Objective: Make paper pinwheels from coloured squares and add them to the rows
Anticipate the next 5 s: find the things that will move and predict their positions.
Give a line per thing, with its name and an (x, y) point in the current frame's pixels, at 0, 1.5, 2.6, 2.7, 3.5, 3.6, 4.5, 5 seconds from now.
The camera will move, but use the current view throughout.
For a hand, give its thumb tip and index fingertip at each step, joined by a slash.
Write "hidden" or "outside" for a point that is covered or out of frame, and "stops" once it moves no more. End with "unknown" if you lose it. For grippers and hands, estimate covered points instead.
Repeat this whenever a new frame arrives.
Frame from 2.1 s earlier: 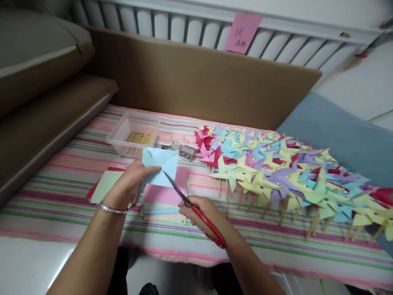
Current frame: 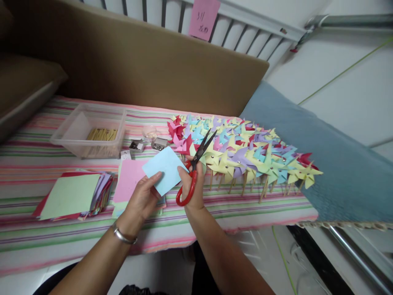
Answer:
light blue paper square: (165, 170) (123, 164) (124, 164) (124, 164) (114, 155) (119, 155) (159, 186) (163, 174)
red-handled scissors: (193, 167) (162, 201) (160, 200) (160, 200) (161, 193) (162, 191) (171, 199) (171, 199)
left hand: (163, 171)/(164, 164) (126, 163)/(126, 158) (127, 163)/(125, 158) (127, 163)/(125, 159) (117, 156)/(114, 150) (122, 156)/(119, 149) (163, 174)/(163, 165) (142, 154)/(155, 164)
right hand: (181, 166)/(187, 160) (150, 205)/(153, 205) (149, 203)/(153, 206) (149, 203)/(153, 206) (164, 194)/(162, 185) (166, 194)/(161, 182) (172, 173)/(171, 165) (174, 168)/(174, 159)

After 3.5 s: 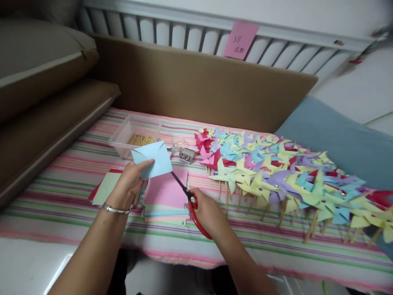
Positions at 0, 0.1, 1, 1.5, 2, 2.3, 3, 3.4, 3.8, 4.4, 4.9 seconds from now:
light blue paper square: (153, 160) (157, 160) (190, 195) (193, 184) (184, 194) (184, 188) (197, 172) (186, 172) (175, 173) (171, 175) (172, 175)
left hand: (156, 161)/(153, 155) (160, 161)/(157, 155) (195, 184)/(195, 175) (176, 162)/(186, 173) (188, 186)/(187, 188) (188, 182)/(188, 181) (176, 164)/(184, 168) (183, 173)/(183, 170) (180, 174)/(177, 168) (174, 175)/(173, 169) (178, 174)/(175, 170)
right hand: (190, 204)/(188, 194) (192, 204)/(187, 192) (203, 185)/(200, 176) (204, 180)/(203, 171) (194, 184)/(191, 174) (199, 176)/(195, 171) (210, 172)/(209, 171) (198, 177)/(198, 177) (192, 180)/(190, 179) (185, 190)/(179, 189) (182, 193)/(173, 187)

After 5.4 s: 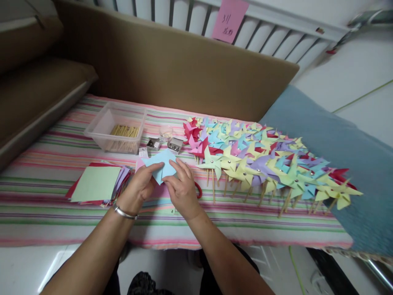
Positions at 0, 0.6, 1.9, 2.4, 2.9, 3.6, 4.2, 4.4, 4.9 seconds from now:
light blue paper square: (161, 166) (174, 157) (163, 161) (170, 166) (170, 169) (175, 177) (179, 170) (177, 170) (168, 166)
left hand: (167, 163)/(166, 159) (172, 164)/(172, 162) (158, 162)/(160, 159) (169, 167)/(169, 169) (172, 171)/(173, 171) (176, 180)/(177, 169) (179, 173)/(179, 169) (181, 173)/(181, 169) (169, 167)/(167, 168)
right hand: (168, 180)/(162, 181) (179, 167)/(178, 165) (173, 174)/(170, 175) (173, 174)/(173, 177) (174, 173)/(174, 176) (175, 179)/(179, 155) (179, 170)/(186, 156) stops

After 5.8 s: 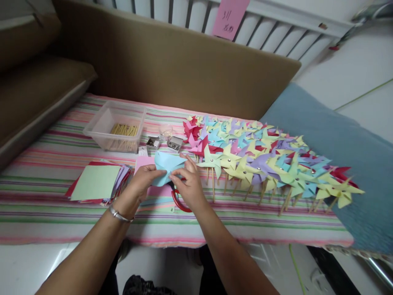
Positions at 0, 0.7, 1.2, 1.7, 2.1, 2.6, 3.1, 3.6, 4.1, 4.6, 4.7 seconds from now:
light blue paper square: (168, 167) (171, 169) (172, 176) (182, 188) (183, 174) (175, 172) (159, 165) (167, 170) stops
left hand: (169, 172)/(167, 171) (173, 174)/(170, 176) (173, 182)/(171, 183) (180, 188)/(178, 189) (182, 173)/(180, 172) (176, 170)/(174, 171) (161, 164)/(154, 165) (170, 170)/(167, 171) (174, 172)/(170, 175) (173, 172)/(169, 173) (171, 171)/(168, 172)
right hand: (171, 176)/(170, 177) (173, 175)/(173, 177) (181, 174)/(186, 157) (181, 187)/(178, 174) (182, 171)/(185, 161) (178, 170)/(181, 162) (173, 178)/(166, 176) (172, 175)/(171, 176) stops

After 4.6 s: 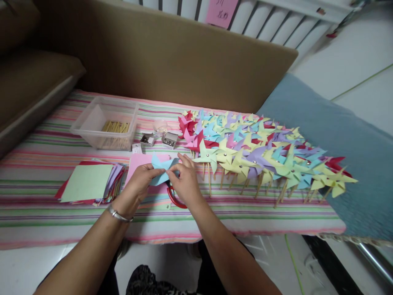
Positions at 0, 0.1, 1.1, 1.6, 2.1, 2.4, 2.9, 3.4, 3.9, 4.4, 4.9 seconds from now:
light blue paper square: (163, 170) (162, 167) (165, 168) (169, 180) (170, 186) (171, 181) (173, 174) (173, 173) (172, 170) (166, 166) (150, 161)
left hand: (167, 169)/(164, 170) (165, 168)/(162, 169) (165, 169)/(161, 171) (170, 179)/(168, 180) (172, 186)/(170, 188) (170, 178)/(169, 172) (175, 176)/(175, 172) (174, 175)/(171, 176) (176, 171)/(176, 168) (168, 166)/(165, 166) (154, 161)/(148, 162)
right hand: (169, 171)/(168, 174) (169, 171)/(167, 173) (165, 175)/(167, 175) (174, 175)/(172, 160) (174, 184)/(167, 167) (174, 180)/(171, 161) (176, 170)/(179, 155) (177, 169)/(180, 156) (175, 167)/(182, 158) (171, 168)/(176, 159) (167, 177)/(156, 174)

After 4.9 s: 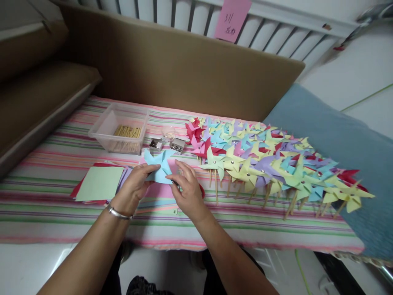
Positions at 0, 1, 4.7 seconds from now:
light blue paper square: (160, 166) (173, 173) hidden
left hand: (164, 165)/(158, 166) (176, 176)/(174, 174) unknown
right hand: (175, 182)/(165, 178) (177, 177)/(176, 180) (170, 147)/(171, 144)

